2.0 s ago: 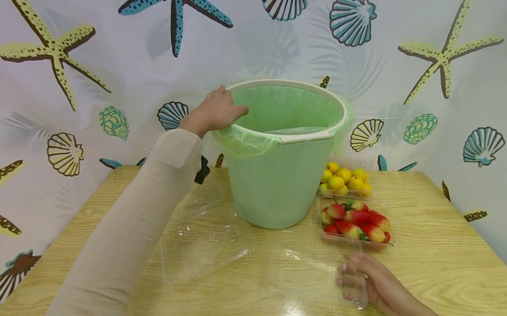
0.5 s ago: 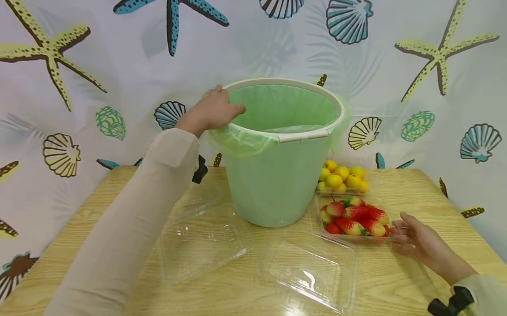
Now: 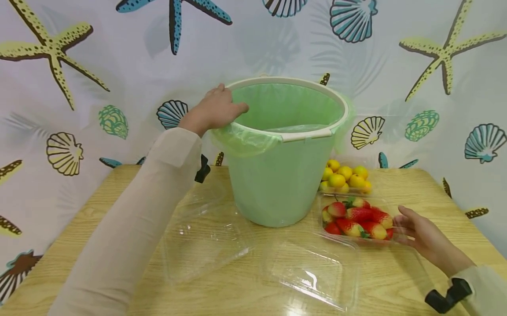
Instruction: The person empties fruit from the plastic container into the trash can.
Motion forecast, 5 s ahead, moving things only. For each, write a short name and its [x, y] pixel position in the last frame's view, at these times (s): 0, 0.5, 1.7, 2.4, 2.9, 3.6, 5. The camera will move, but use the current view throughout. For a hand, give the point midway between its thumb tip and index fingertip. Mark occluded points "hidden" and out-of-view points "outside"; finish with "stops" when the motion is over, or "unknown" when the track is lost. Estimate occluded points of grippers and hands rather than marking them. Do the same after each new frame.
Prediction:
clear plastic container: [357, 223] [355, 225] [382, 185] [396, 154] [400, 129] [402, 98] [317, 86]
bunch of red strawberries: [356, 220] [354, 222] [381, 181] [393, 151] [397, 126] [399, 95] [317, 83]
right hand: [368, 208] [364, 209] [388, 184] [400, 156] [406, 133] [411, 103] [326, 84]

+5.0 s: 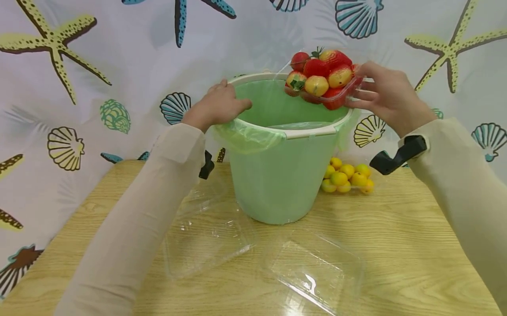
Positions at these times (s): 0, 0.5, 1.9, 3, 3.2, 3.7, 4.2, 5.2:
clear plastic container: [322, 81] [311, 87] [300, 95] [308, 89] [308, 90] [310, 86] [324, 84] [387, 97]
bunch of red strawberries: [321, 77] [310, 86] [291, 104] hidden hidden hidden hidden hidden
right hand: [330, 78] [323, 80] [311, 91] [318, 85] [320, 83] [327, 81] [342, 80] [397, 101]

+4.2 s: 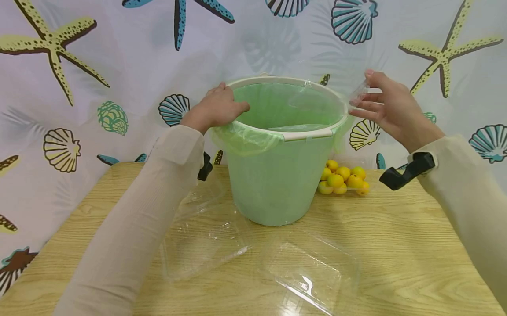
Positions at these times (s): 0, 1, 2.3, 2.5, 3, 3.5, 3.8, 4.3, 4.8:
clear plastic container: [321, 88] [382, 101] [399, 170] [390, 184] [373, 206] [359, 221] [355, 226] [350, 229] [347, 231]
right hand: [338, 84] [391, 105] [402, 170] [393, 180] [376, 197] [361, 207] [357, 212] [354, 215] [354, 197]

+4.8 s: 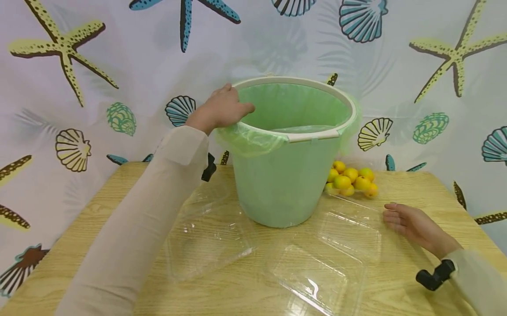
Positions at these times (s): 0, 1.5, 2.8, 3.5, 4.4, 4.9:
clear plastic container: [352, 182] [357, 187] [364, 197] [367, 197] [368, 187] [388, 166]
bunch of small yellow fruits: [351, 180] [355, 185] [361, 193] [364, 193] [365, 183] [385, 164]
right hand: [361, 199] [368, 187] [367, 198] [371, 187] [371, 187] [391, 170]

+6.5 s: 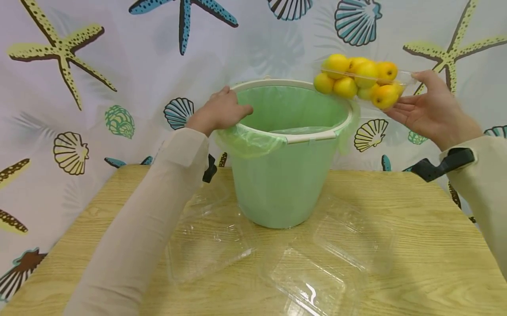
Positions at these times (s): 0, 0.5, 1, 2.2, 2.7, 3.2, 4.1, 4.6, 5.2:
clear plastic container: [362, 82] [328, 87] [320, 90] [306, 97] [310, 94] [320, 84] [371, 89] [406, 121] [374, 187]
bunch of small yellow fruits: [359, 80] [325, 85] [318, 89] [303, 110] hidden hidden hidden hidden hidden
right hand: [373, 93] [340, 89] [331, 84] [317, 96] [321, 95] [331, 88] [377, 101] [408, 129] [377, 181]

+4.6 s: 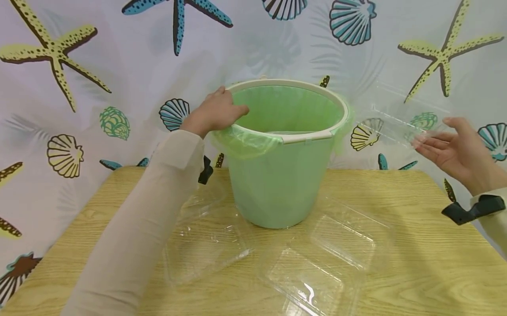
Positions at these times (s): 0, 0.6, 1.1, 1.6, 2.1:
clear plastic container: [402, 120] [371, 186] [362, 196] [359, 199] [359, 199]
right hand: [404, 128] [374, 180] [359, 194] [359, 191] unknown

